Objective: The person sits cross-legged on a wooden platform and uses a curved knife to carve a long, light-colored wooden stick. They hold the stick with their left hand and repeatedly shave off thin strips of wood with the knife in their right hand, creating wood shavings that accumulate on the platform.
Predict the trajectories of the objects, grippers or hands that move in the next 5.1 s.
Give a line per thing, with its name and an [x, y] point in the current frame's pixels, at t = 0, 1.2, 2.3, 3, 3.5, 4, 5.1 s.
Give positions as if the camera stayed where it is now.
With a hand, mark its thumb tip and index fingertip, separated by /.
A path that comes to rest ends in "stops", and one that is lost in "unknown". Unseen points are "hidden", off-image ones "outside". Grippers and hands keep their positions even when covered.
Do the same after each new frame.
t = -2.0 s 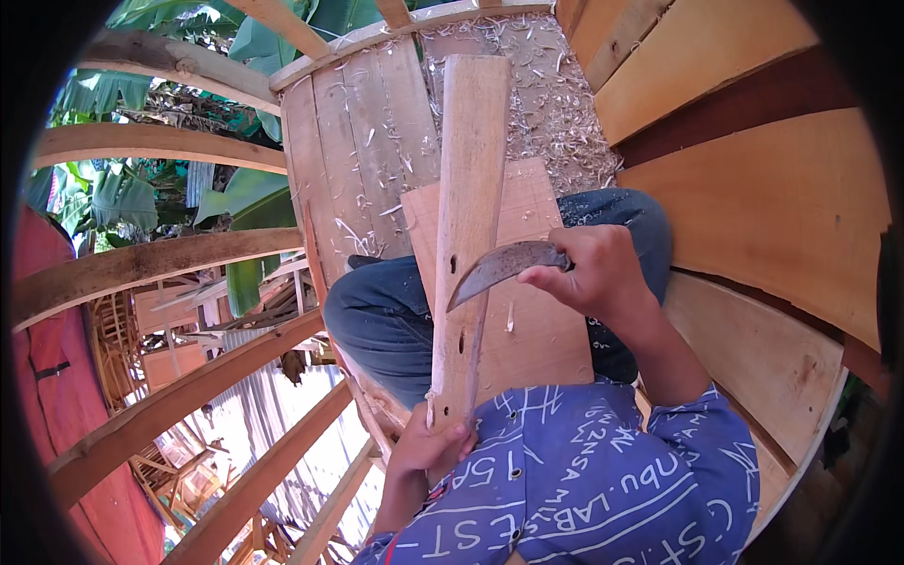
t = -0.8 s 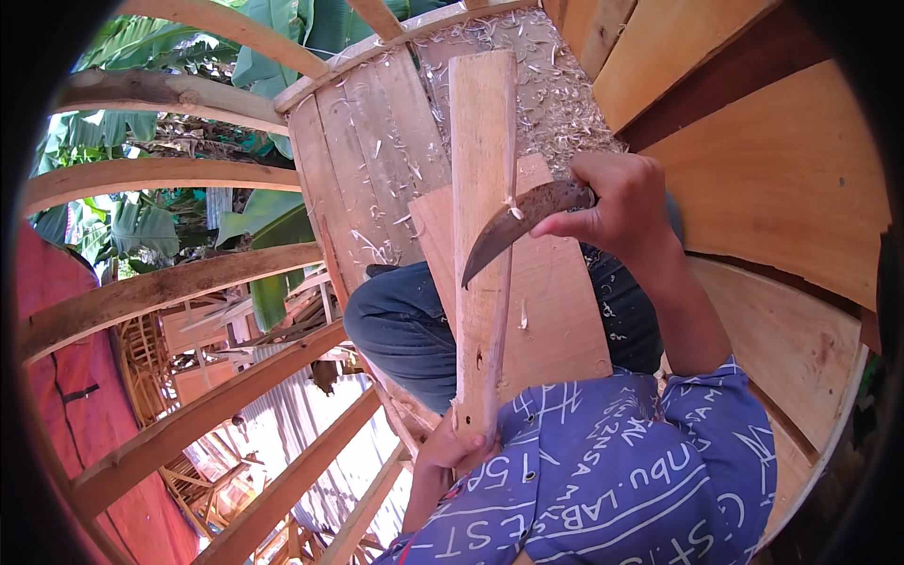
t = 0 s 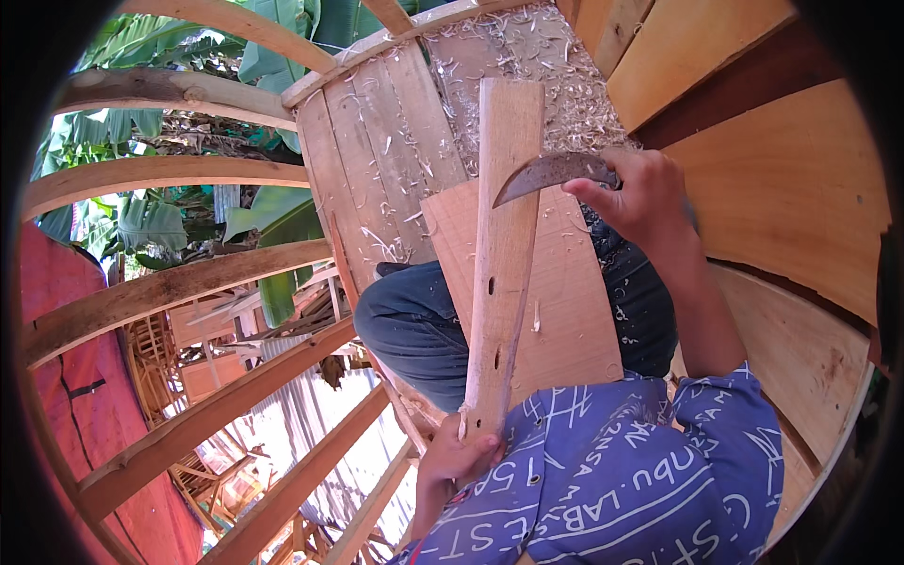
long pale wooden slat with holes: [504, 251] [467, 129] [435, 79] [450, 62] [472, 86] [496, 128] [572, 143]
curved knife: [555, 169] [604, 134] [594, 127] [581, 128] [595, 131] [598, 185] [576, 229]
left hand: [494, 437]/[497, 424] [531, 305]/[506, 274] [476, 252]/[386, 239] [470, 235]/[388, 225] [470, 265]/[397, 249] [499, 299]/[430, 275] [555, 360]/[548, 340]
right hand: [555, 196]/[609, 185] [592, 153]/[604, 172] [589, 155]/[599, 165] [584, 162]/[591, 172] [602, 149]/[606, 180] [591, 220]/[585, 233] [567, 258]/[615, 235]

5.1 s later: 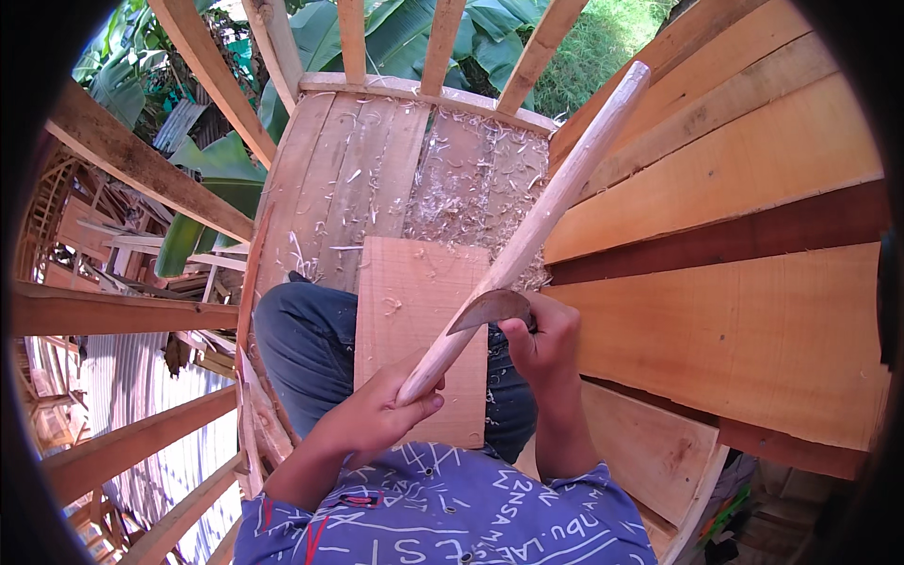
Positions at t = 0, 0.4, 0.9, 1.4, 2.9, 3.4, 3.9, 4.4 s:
long pale wooden slat with holes: [523, 247] [524, 262] [530, 286] [481, 266] [439, 285] [455, 278] [467, 296] [431, 306]
curved knife: [497, 307] [507, 312] [579, 250] [467, 321] [529, 280] [458, 319] [514, 259] [548, 219]
left hand: [444, 402]/[439, 386] [443, 417]/[441, 400] [441, 432]/[438, 415] [418, 411]/[418, 392] [401, 426]/[397, 409] [406, 414]/[396, 398] [412, 426]/[399, 408] [387, 436]/[375, 421]
right hand: [488, 321]/[520, 324] [496, 327]/[547, 311] [576, 245]/[578, 274] [459, 336]/[499, 337] [527, 289]/[544, 314] [452, 331]/[496, 330] [504, 269]/[541, 283] [540, 233]/[547, 269]

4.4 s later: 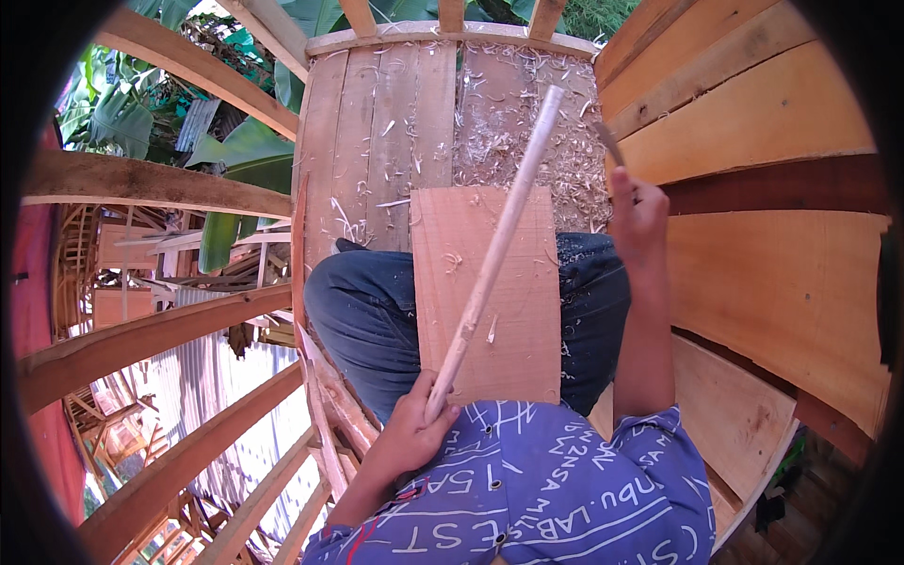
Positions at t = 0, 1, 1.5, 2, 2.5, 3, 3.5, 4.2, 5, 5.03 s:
long pale wooden slat with holes: [494, 257] [511, 223] [549, 255] [495, 202] [557, 266] [489, 213] [517, 231] [508, 235] [546, 260] [546, 262]
curved knife: [613, 150] [530, 242] [666, 164] [530, 255] [633, 174] [506, 283] [532, 255] [505, 298] [587, 223] [588, 227]
left hand: [458, 405]/[445, 389] [471, 396]/[470, 373] [471, 411]/[463, 390] [447, 362]/[437, 345] [482, 419]/[480, 399] [448, 360]/[436, 345] [474, 373]/[452, 351] [459, 371]/[459, 360] [485, 404]/[479, 382] [482, 401]/[475, 381]
right hand: [607, 167]/[617, 207] [518, 266]/[575, 255] [654, 173]/[645, 215] [531, 272]/[561, 281] [624, 193]/[625, 216] [506, 301]/[543, 290] [526, 272]/[571, 266] [505, 318]/[545, 308] [572, 234]/[610, 243] [569, 239]/[604, 248]

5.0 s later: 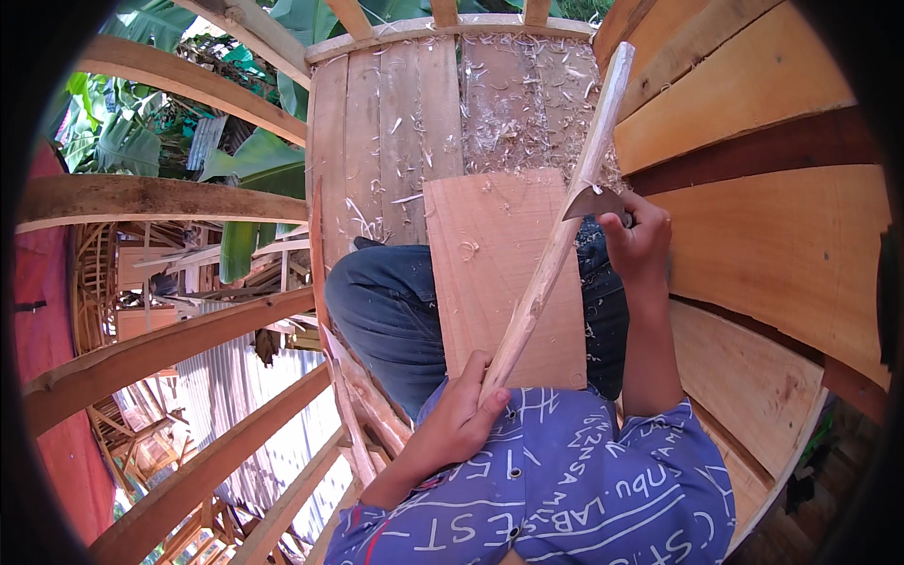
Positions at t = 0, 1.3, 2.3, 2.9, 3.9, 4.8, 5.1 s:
long pale wooden slat with holes: [561, 240] [539, 223] [594, 259] [589, 250] [565, 212] [532, 200] [532, 206]
curved knife: [599, 202] [578, 184] [633, 212] [595, 263] [616, 238] [540, 295] [545, 295]
left hand: [505, 384]/[499, 365] [494, 380]/[491, 365] [517, 393]/[509, 371] [517, 398]/[506, 371] [553, 340]/[513, 285] [528, 330]/[513, 300] [524, 337]/[500, 307]
right hand: [580, 214]/[618, 223] [581, 196]/[598, 205] [614, 225]/[610, 229] [620, 246]/[614, 253] [554, 276]/[583, 292] [532, 316]/[573, 303] [535, 312]/[585, 296]

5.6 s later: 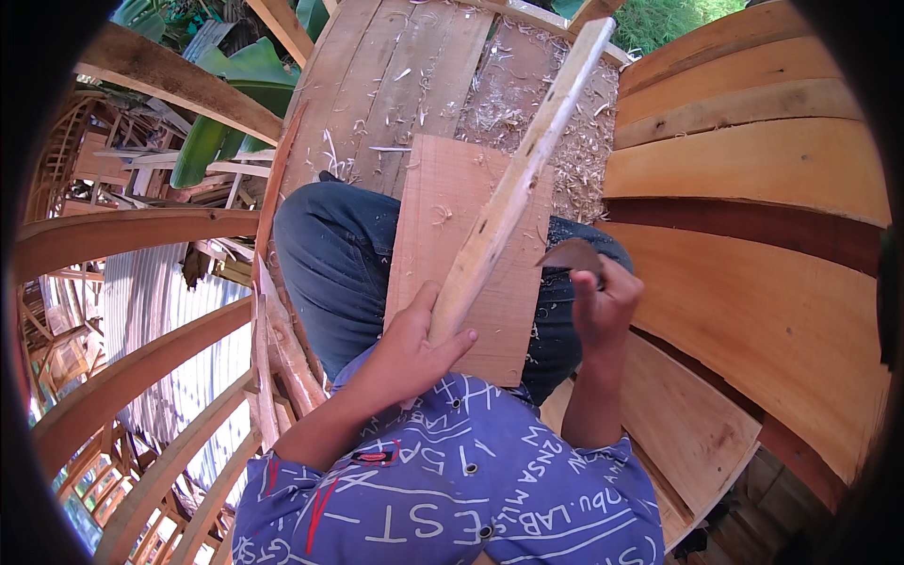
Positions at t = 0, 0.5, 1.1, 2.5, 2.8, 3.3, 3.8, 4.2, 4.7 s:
long pale wooden slat with holes: [501, 212] [540, 233] [544, 236] [500, 216] [507, 222] [495, 224] [500, 233] [491, 224] [504, 233]
curved knife: [576, 256] [570, 241] [601, 216] [488, 285] [520, 258] [469, 307] [521, 238] [504, 273] [548, 216]
left hand: [476, 338]/[456, 303] [483, 356]/[470, 316] [483, 368]/[475, 322] [464, 357]/[457, 336] [473, 371]/[456, 354] [463, 367]/[461, 353] [467, 380]/[458, 364] [462, 358]/[451, 337] [462, 359]/[450, 320]
right hand: [564, 272]/[590, 282] [548, 261]/[579, 280] [590, 236]/[600, 260] [479, 304]/[529, 300] [519, 263]/[558, 274] [467, 321]/[519, 314] [529, 238]/[560, 255] [510, 279]/[546, 287] [541, 227]/[571, 257]

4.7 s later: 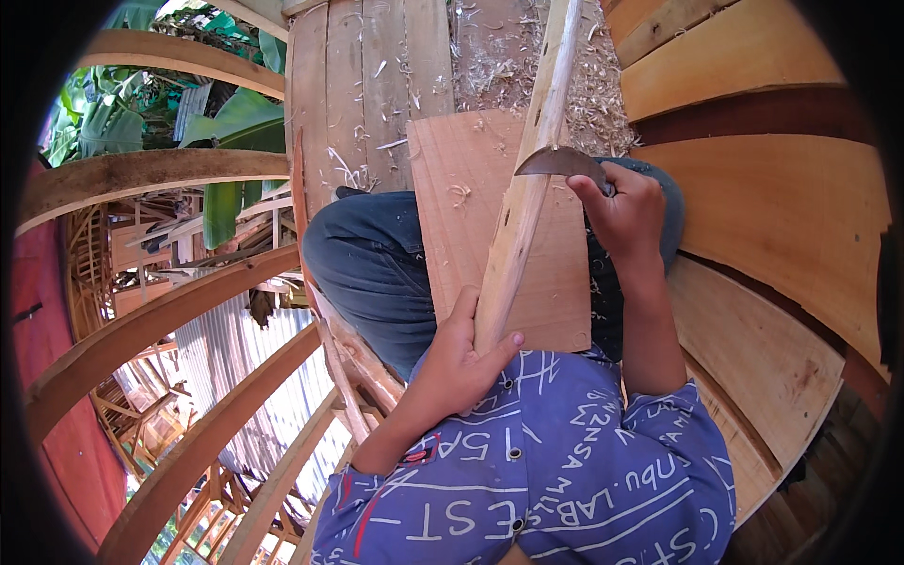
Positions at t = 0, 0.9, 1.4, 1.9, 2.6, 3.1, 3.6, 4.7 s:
long pale wooden slat with holes: [525, 195] [495, 186] [506, 175] [564, 207] [566, 190] [532, 187] [538, 189] [555, 199]
curved knife: [566, 162] [544, 223] [534, 256] [621, 144] [623, 200] [526, 260] [541, 248] [606, 181]
left hand: [517, 339]/[497, 301] [506, 337]/[469, 294] [510, 323]/[466, 275] [532, 348]/[498, 300] [534, 344]/[536, 300] [523, 327]/[525, 292] [532, 335]/[530, 298] [523, 333]/[518, 294]
right hand: [561, 178]/[607, 199] [546, 230]/[587, 239] [536, 272]/[579, 263] [608, 169]/[626, 194] [547, 239]/[544, 228] [524, 281]/[571, 269] [532, 261]/[593, 239] [588, 201]/[624, 221]

